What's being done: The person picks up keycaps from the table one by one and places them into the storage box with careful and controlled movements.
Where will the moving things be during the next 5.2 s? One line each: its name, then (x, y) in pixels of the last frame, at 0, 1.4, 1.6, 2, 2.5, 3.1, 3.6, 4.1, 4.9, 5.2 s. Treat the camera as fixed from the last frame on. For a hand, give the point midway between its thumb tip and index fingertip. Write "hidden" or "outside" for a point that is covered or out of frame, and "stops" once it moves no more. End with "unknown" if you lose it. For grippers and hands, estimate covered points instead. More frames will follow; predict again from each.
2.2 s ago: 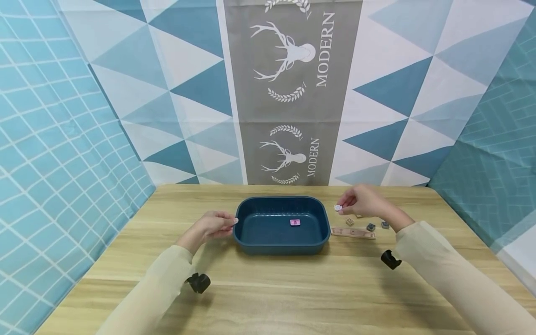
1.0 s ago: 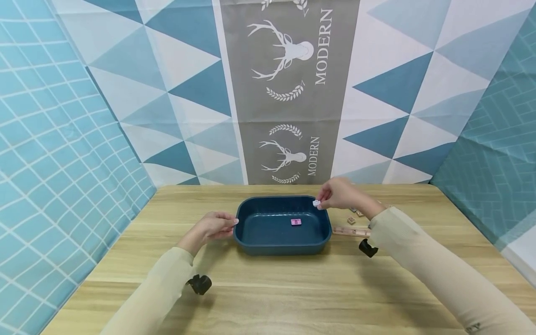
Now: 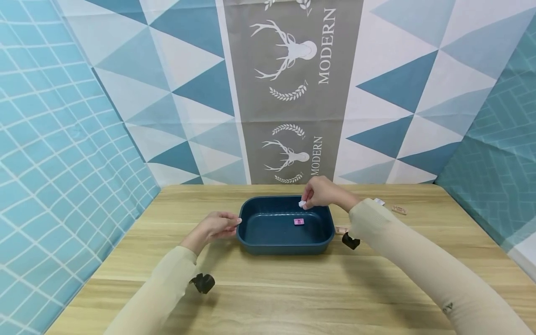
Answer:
white keycap: (302, 204) (284, 204) (284, 204) (297, 231) stops
right hand: (300, 207) (283, 208) (281, 207) (281, 207) (309, 205) (344, 210) (357, 214) (364, 212) (376, 215) (380, 218)

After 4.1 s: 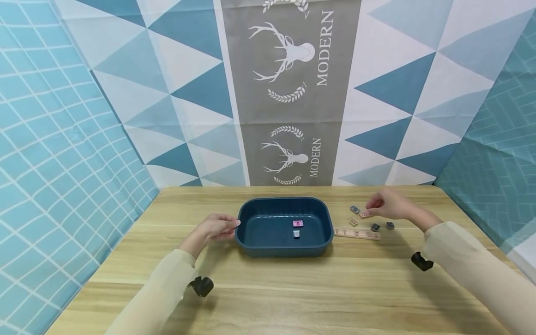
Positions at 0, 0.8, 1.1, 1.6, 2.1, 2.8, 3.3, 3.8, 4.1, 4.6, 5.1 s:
gray square keycap: (389, 225) (389, 225) (389, 225) (389, 225) (390, 225) (390, 224) (391, 223) (388, 220) (388, 220) (387, 219) (381, 217)
right hand: (363, 214) (375, 217) (379, 219) (385, 224) (389, 228) (389, 228) (389, 228) (387, 225) (386, 225) (385, 224) (380, 222)

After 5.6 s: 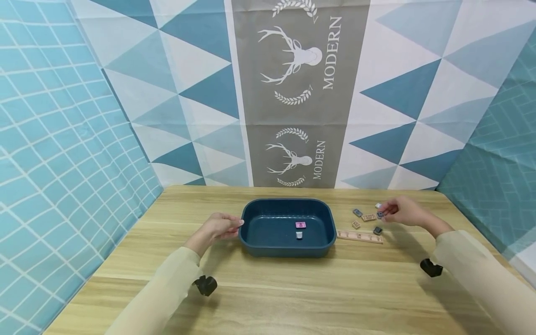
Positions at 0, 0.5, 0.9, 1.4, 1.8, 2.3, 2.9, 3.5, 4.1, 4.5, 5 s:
gray square keycap: (380, 215) (377, 209) (370, 206) (360, 203) (352, 204) (343, 203) (327, 201) (318, 202) (311, 203) (306, 203) (306, 204)
right hand: (379, 219) (374, 214) (367, 210) (359, 208) (351, 208) (341, 207) (325, 204) (316, 204) (310, 205) (304, 206) (303, 204)

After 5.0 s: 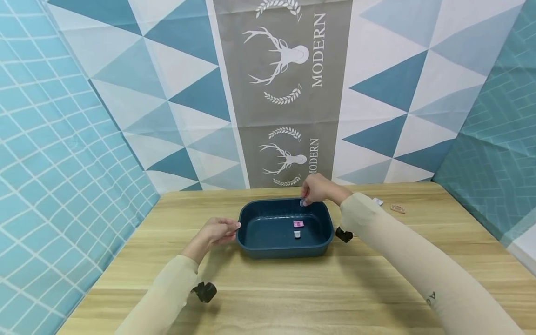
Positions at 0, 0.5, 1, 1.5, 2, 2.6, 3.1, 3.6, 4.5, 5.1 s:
gray square keycap: (302, 203) (312, 219) stops
peach rectangular keycap: (398, 208) (398, 208) (398, 208) (398, 208) (398, 208) (398, 208) (398, 208) (397, 209) (395, 210) (387, 208)
right hand: (300, 203) (306, 203) (335, 201) (357, 201) (374, 202) (388, 202) (402, 211) unknown

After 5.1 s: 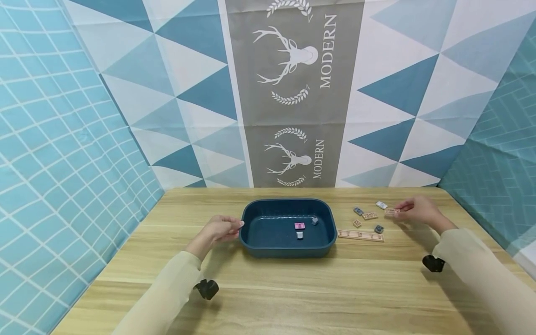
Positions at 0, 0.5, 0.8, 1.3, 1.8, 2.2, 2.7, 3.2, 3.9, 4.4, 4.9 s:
peach rectangular keycap: (391, 212) (389, 212) (389, 210) (383, 209) (374, 208) (369, 207) (361, 204) (355, 203) (345, 201) (341, 201) (334, 201)
right hand: (394, 215) (392, 214) (391, 214) (385, 211) (376, 210) (370, 210) (362, 206) (356, 204) (345, 202) (340, 203) (334, 202)

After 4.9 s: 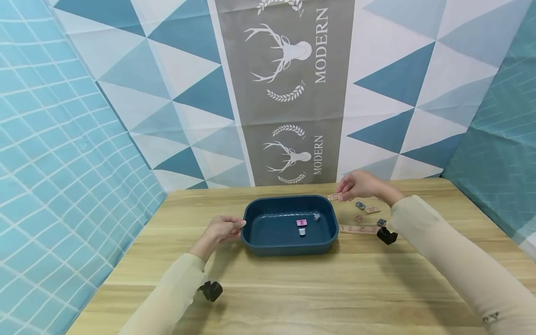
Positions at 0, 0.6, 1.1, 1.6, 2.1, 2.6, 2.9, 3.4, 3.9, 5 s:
peach rectangular keycap: (334, 196) (327, 197) (321, 199) (316, 199) (310, 200) (305, 201) (301, 200) (295, 202) (286, 204) (285, 223)
right hand: (335, 198) (328, 198) (322, 200) (318, 199) (312, 201) (306, 201) (302, 200) (295, 201) (285, 203) (296, 201)

